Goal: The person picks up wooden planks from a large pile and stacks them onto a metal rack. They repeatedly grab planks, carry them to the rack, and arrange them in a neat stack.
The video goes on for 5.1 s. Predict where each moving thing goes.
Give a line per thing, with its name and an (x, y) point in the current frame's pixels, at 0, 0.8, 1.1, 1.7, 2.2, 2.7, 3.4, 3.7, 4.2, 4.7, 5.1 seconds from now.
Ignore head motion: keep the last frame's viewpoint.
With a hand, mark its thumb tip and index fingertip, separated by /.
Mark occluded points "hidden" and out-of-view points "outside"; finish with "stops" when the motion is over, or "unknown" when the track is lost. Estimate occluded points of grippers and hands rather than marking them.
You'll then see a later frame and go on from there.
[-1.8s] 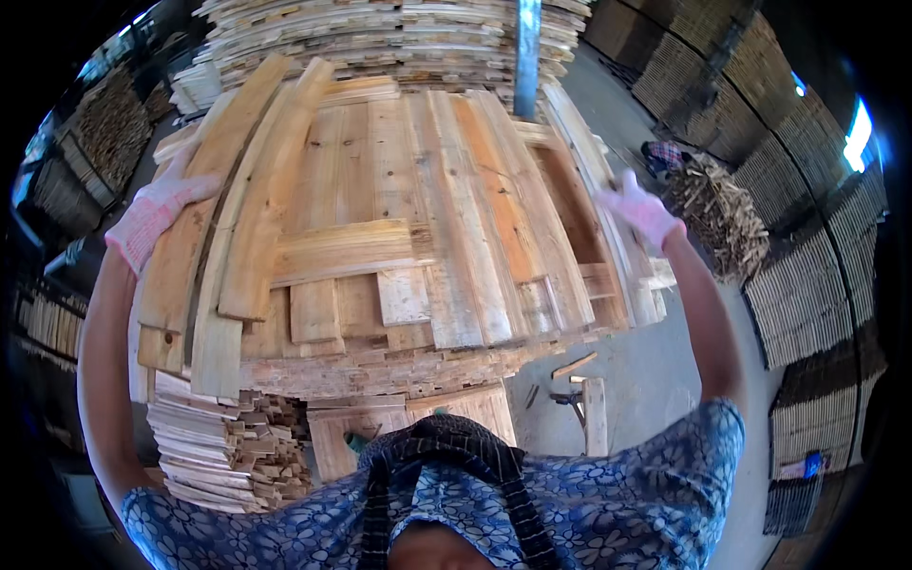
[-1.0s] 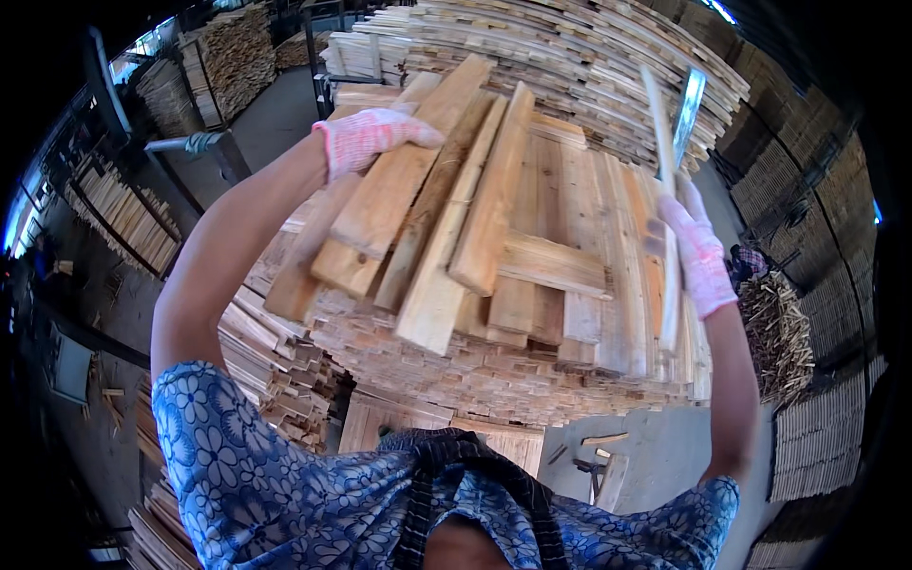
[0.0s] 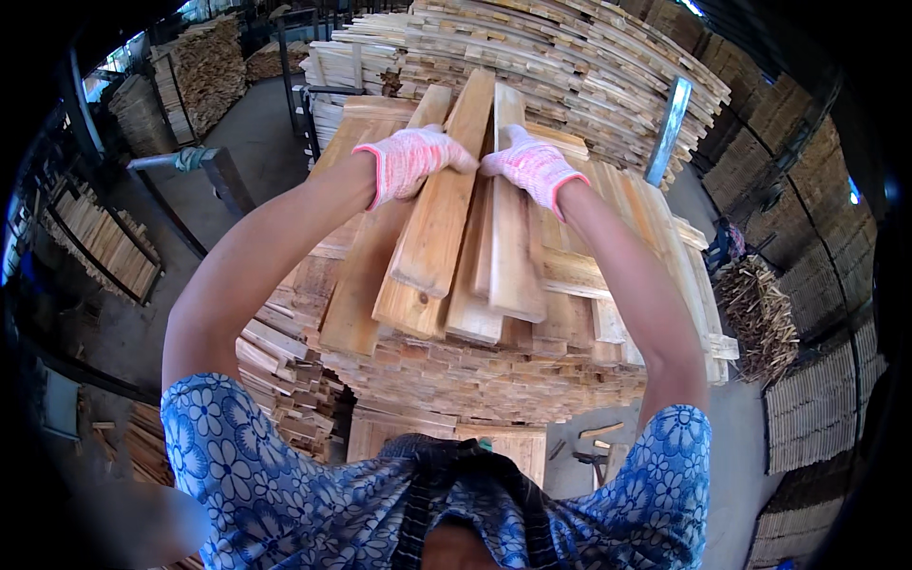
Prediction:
bundle of wide wooden planks: (463, 207) (473, 215) (602, 201) (742, 248) (714, 304) (692, 295) (678, 297) (668, 286) stops
pale wooden plank: (510, 199) (509, 217) (638, 206) (745, 248) (722, 300) (703, 299) hidden hidden hidden hidden hidden
reddish wooden plank: hidden hidden hidden hidden (705, 297) (695, 289) (674, 273) (653, 242) (653, 285) (524, 247) (527, 235)
long tan wooden planks: (373, 256) (373, 256) (373, 256) (373, 256) (373, 256) (373, 256) (373, 256) (373, 256) (373, 256) (373, 256) (278, 225)
left hand: (484, 164)/(468, 151) (489, 174)/(452, 157) (621, 150)/(564, 100) (763, 217)/(729, 168) (725, 293)/(699, 284) (685, 292)/(668, 258) (698, 246)/(678, 218) (650, 222)/(642, 191) (677, 249)/(657, 216) (527, 179)/(507, 162) (277, 192)/(289, 184)
right hand: (486, 169)/(510, 134) (508, 174)/(497, 182) (652, 156)/(645, 140) (762, 218)/(767, 189) (721, 289)/(715, 278) (707, 283)/(697, 273) (705, 275)/(701, 271) (724, 265)/(715, 261) (703, 290)/(703, 272) (701, 271)/(697, 261) (709, 290)/(708, 287)

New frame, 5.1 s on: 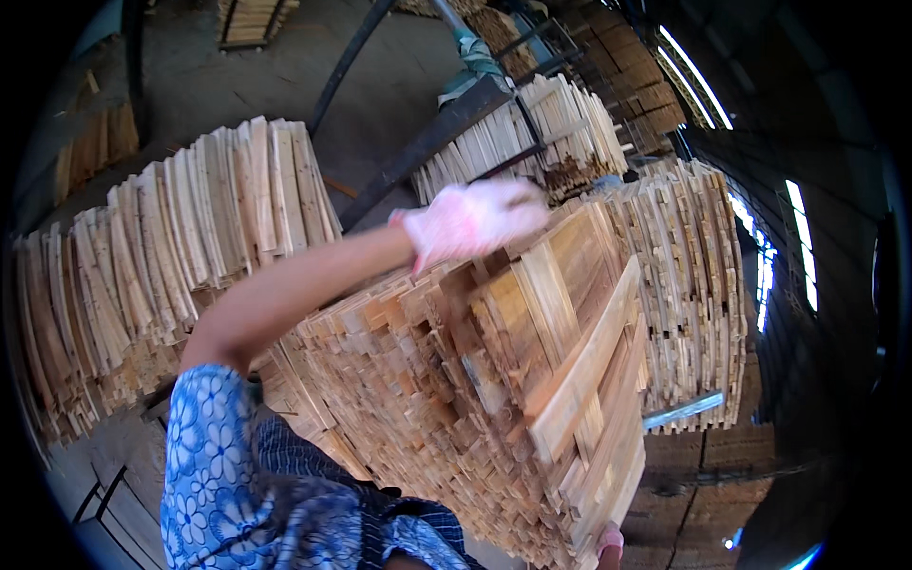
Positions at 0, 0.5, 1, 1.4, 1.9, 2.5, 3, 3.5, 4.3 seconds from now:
long tan wooden planks: (520, 245) (527, 246) (519, 308) (519, 308) (519, 308) hidden hidden hidden hidden
left hand: (545, 221)/(537, 212) (493, 224)/(495, 219) (547, 237)/(519, 223) (540, 228)/(511, 237) (531, 202)/(533, 192) (219, 386)/(209, 391) (199, 359)/(172, 351) (183, 341)/(158, 319) (204, 313)/(174, 312)
right hand: (604, 521)/(603, 518) (598, 533)/(598, 527) (600, 546)/(603, 543) (616, 521)/(605, 528) (622, 506)/(624, 506) (345, 3)/outside (263, 280)/(269, 276) (293, 249)/(324, 226) (231, 268)/(253, 237)

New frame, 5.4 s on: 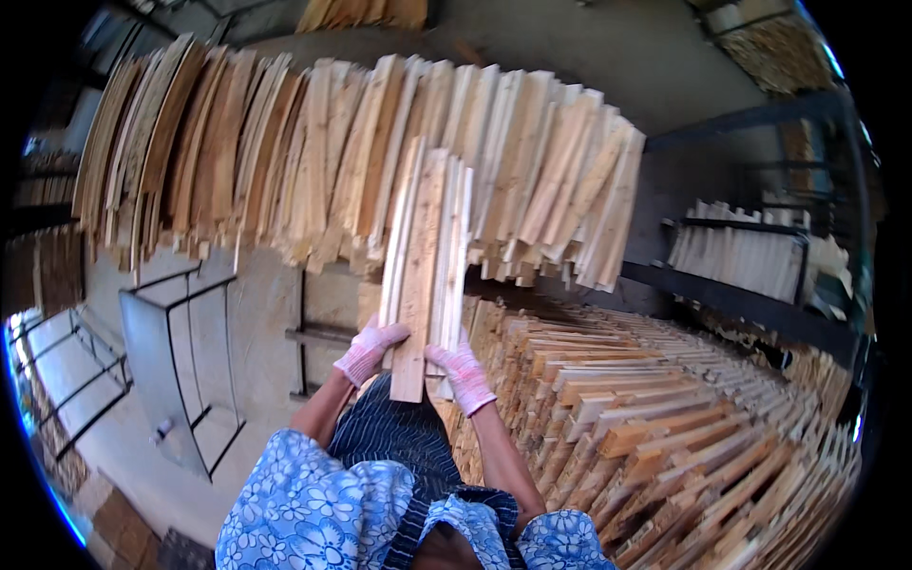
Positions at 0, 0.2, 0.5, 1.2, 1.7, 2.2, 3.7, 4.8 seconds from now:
bundle of narrow wooden planks: (425, 264) (434, 287) (527, 285) hidden outside outside hidden outside
left hand: (401, 338)/(398, 322) (386, 341)/(389, 334) (388, 384)/(410, 354) outside outside/(699, 566) outside/(697, 569) unknown
right hand: (426, 352)/(440, 322) (434, 369)/(448, 333) (461, 483)/(515, 394) outside outside outside outside outside

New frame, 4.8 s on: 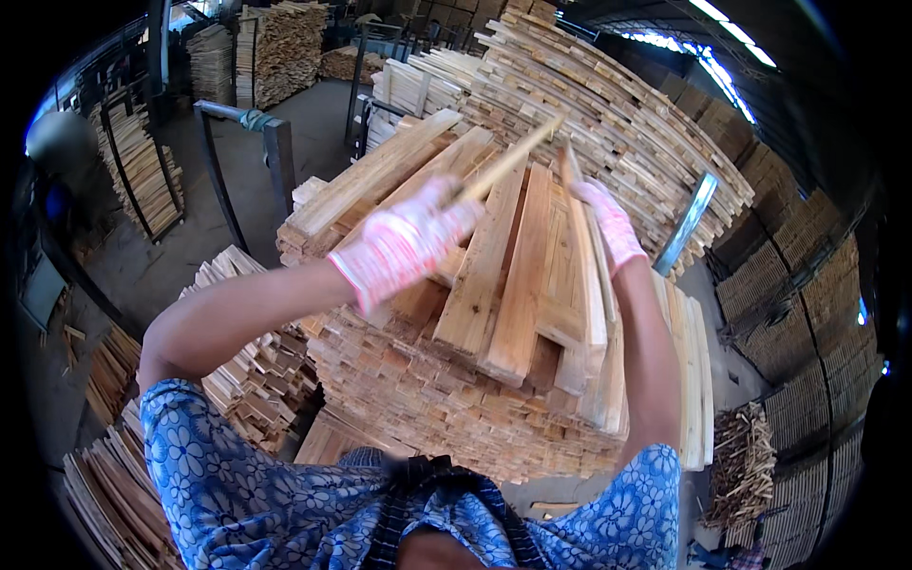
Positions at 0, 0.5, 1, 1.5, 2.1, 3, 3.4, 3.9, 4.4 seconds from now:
bundle of narrow wooden planks: (477, 185) (485, 219) (377, 125) (294, 152) (413, 177) (394, 202) hidden hidden hidden
pair of whitish wooden planks: (587, 256) (564, 251) (542, 251) (549, 236) (505, 254) (584, 283) (600, 287) (574, 263) (590, 298)
small bunch of tan planks: hidden hidden (403, 215) (403, 215) (395, 215) (385, 216) (355, 172) (338, 194) (357, 166)
left hand: (469, 227)/(456, 203) (522, 235)/(492, 190) (421, 86)/(420, 58) (325, 104)/(327, 75) (461, 154)/(456, 94) (420, 204)/(424, 159) (387, 158)/(383, 114) (378, 182)/(372, 146) (407, 152)/(405, 118)
right hand: (571, 186)/(573, 180) (577, 179)/(590, 170) (521, 212)/(539, 192) (529, 174)/(550, 161) (492, 96)/(476, 108) (573, 239)/(613, 222) (579, 225)/(598, 208) (426, 172)/(450, 168) (568, 261)/(588, 246)

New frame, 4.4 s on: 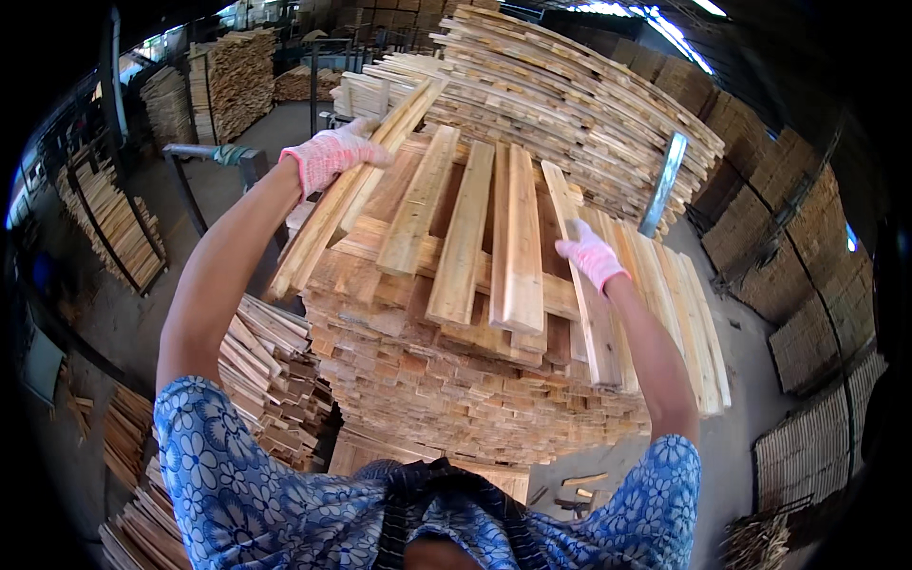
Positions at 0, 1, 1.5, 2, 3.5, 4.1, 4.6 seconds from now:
pair of whitish wooden planks: (584, 271) (629, 266) (626, 241) (630, 244) stops
small bunch of tan planks: (349, 182) (520, 302) (373, 444) (500, 440) (635, 425) (650, 399) (619, 398)
left hand: (392, 161)/(381, 128) (550, 284)/(484, 227) (450, 450)/(405, 420) (517, 440)/(510, 433) (645, 407)/(638, 412) (664, 387)/(656, 389) (648, 388)/(649, 390)
right hand: (557, 239)/(573, 222) (635, 289)/(627, 256) (637, 260)/(623, 230) (630, 258)/(617, 230) (682, 315)/(685, 302) stops

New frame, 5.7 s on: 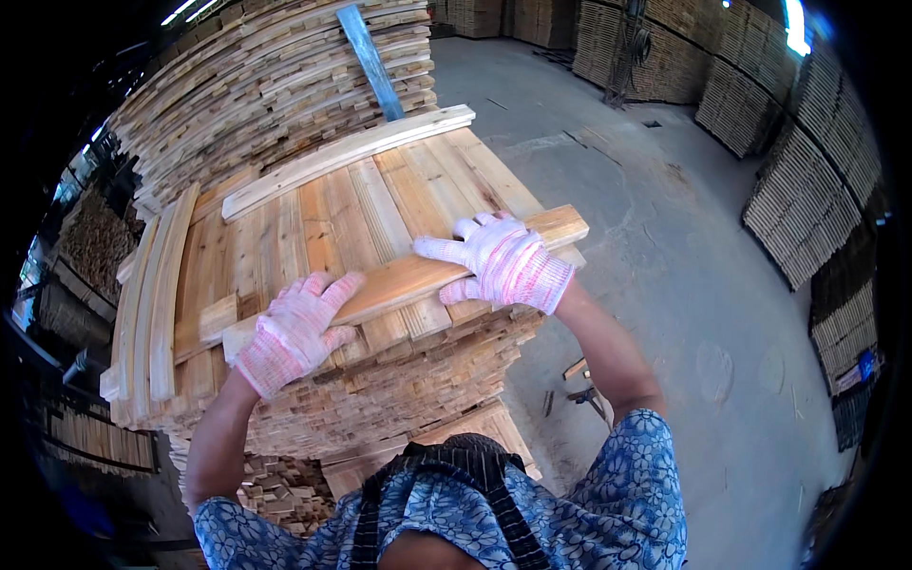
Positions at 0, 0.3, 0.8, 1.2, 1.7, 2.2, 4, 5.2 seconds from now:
small bunch of tan planks: (413, 278) (364, 299) (320, 312) (320, 312) (320, 312) (320, 312) hidden hidden
bunch of yellowish planks: (138, 306) (138, 306) (153, 313) (149, 311) (156, 310) (128, 327) (117, 346) hidden
bunch of orange-toned planks: (168, 288) (168, 288) (168, 288) (168, 288) (168, 288) (173, 299) (194, 268) hidden
left hand: (346, 337)/(351, 283) (346, 337)/(348, 282) (154, 297)/(134, 277) (155, 288)/(142, 273) (160, 301)/(154, 269) (132, 319)/(128, 288) (110, 322)/(110, 309) outside
right hand: (450, 297)/(431, 243) (478, 297)/(444, 232) (250, 193)/(246, 170) (238, 204)/(242, 170) (242, 199)/(245, 169) (191, 262)/(209, 215) (146, 249)/(140, 234) (285, 550)/(295, 543)

